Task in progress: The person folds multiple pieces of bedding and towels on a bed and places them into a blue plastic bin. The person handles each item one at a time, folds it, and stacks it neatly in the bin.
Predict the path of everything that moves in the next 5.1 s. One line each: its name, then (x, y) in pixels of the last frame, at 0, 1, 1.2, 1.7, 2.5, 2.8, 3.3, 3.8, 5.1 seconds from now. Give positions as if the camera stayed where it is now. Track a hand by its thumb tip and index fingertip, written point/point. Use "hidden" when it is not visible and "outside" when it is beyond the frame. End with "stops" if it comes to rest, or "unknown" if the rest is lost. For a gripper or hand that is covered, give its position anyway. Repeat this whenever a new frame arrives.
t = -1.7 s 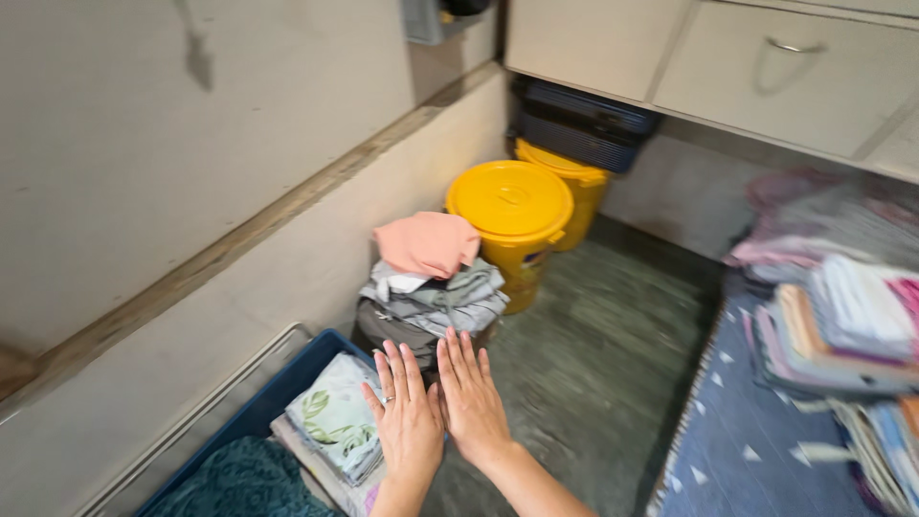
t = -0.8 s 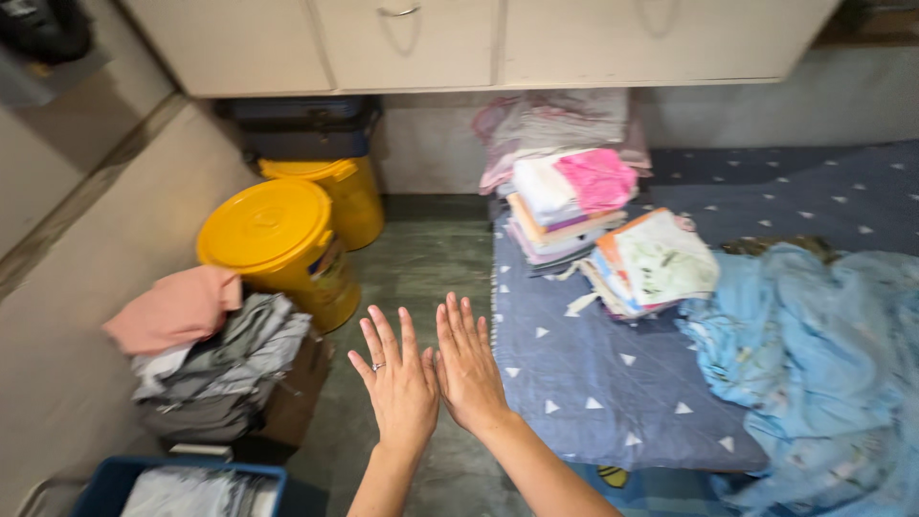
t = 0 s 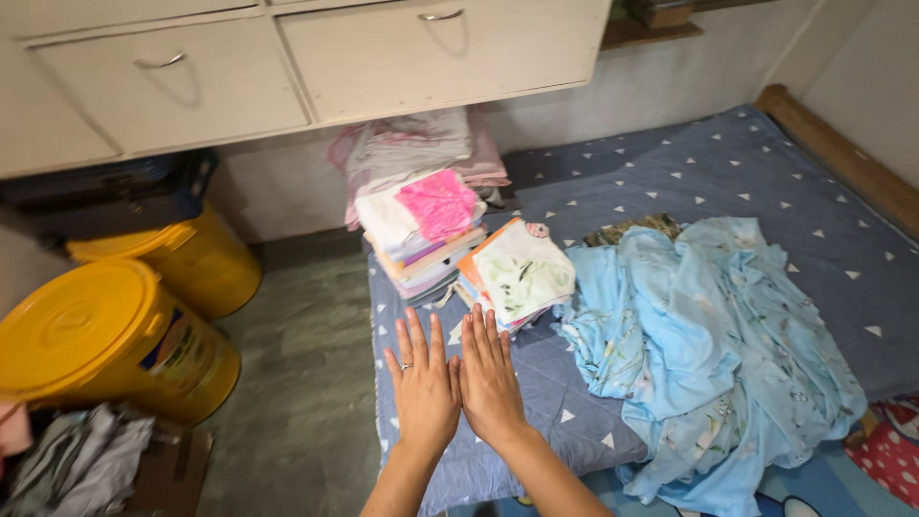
white leaf-print cloth: (523, 273) (523, 273) (523, 273) (536, 274) (536, 244) (526, 248) (528, 280) (449, 337) outside
left hand: (455, 358)/(432, 318) (501, 291)/(499, 264) (500, 283)/(495, 257) (498, 273)/(491, 266) (526, 223)/(524, 225) (520, 213)/(521, 211) (504, 231)/(509, 214) (390, 356)/(395, 339) outside
right hand: (459, 359)/(470, 315) (519, 287)/(509, 256) (525, 284)/(515, 256) (540, 285)/(531, 260) (537, 245)/(535, 219) (541, 230)/(531, 208) (541, 237)/(519, 261) (467, 264)/(450, 278) outside

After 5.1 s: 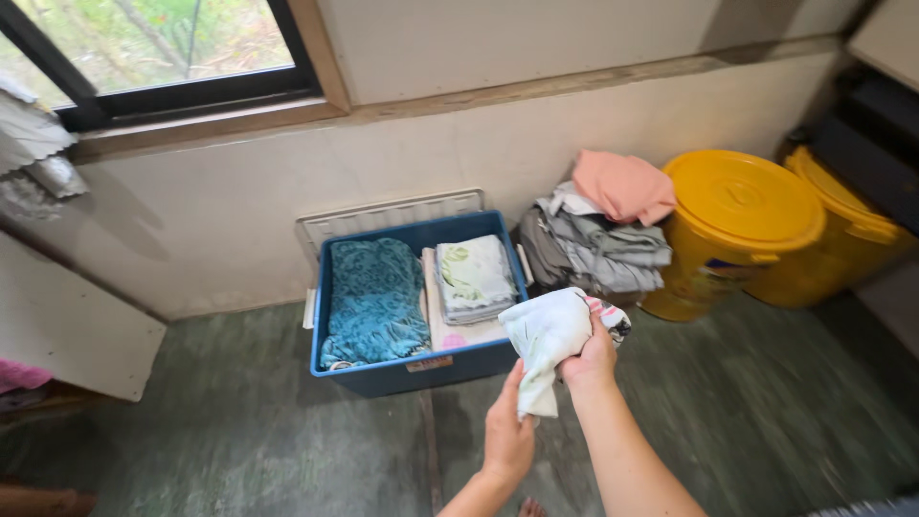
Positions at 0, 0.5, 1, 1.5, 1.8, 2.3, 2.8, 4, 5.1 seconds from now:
white leaf-print cloth: (553, 336) (486, 263) (445, 234) (443, 238) (452, 232) (465, 256) (462, 263) (462, 233) (471, 245)
left hand: (525, 410)/(519, 362) (457, 302)/(463, 283) (419, 259)/(426, 245) (426, 238)/(427, 232) (440, 252)/(443, 236) (462, 263)/(464, 262) (465, 252)/(465, 247) (442, 239)/(439, 228) (417, 192)/(424, 182)
right hand: (595, 312)/(573, 298) (521, 245)/(509, 244) (481, 220)/(476, 222) (473, 224)/(467, 225) (476, 215)/(468, 217) (488, 263)/(488, 253) (470, 253)/(466, 246) (481, 209)/(479, 204) (499, 165)/(496, 166)

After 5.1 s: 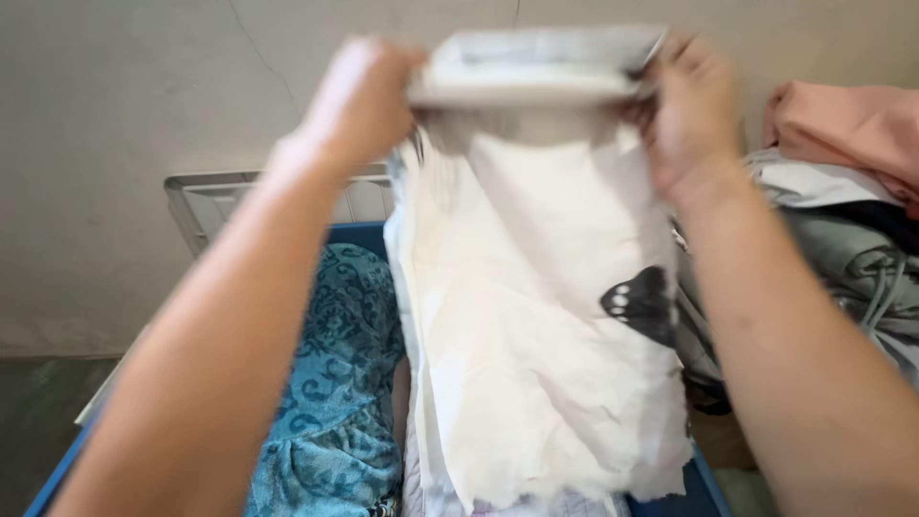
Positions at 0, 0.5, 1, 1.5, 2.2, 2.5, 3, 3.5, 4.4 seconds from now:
white leaf-print cloth: (538, 273) (513, 309) (520, 342) (513, 346) (504, 353) (499, 348) (512, 347) (513, 275) (529, 323)
left hand: (409, 103)/(432, 74) (423, 244)/(447, 225) (481, 369)/(475, 359) (534, 388)/(530, 348) (492, 310)/(484, 293) (485, 304)/(475, 294) (486, 317)/(474, 292) (442, 259)/(460, 235) (470, 300)/(474, 280)
right hand: (653, 46)/(643, 48) (605, 231)/(597, 237) (561, 308)/(566, 308) (550, 329)/(559, 302) (561, 238)/(556, 256) (539, 263)/(548, 305) (542, 259)/(542, 227) (580, 248)/(583, 209) (558, 253)/(559, 238)

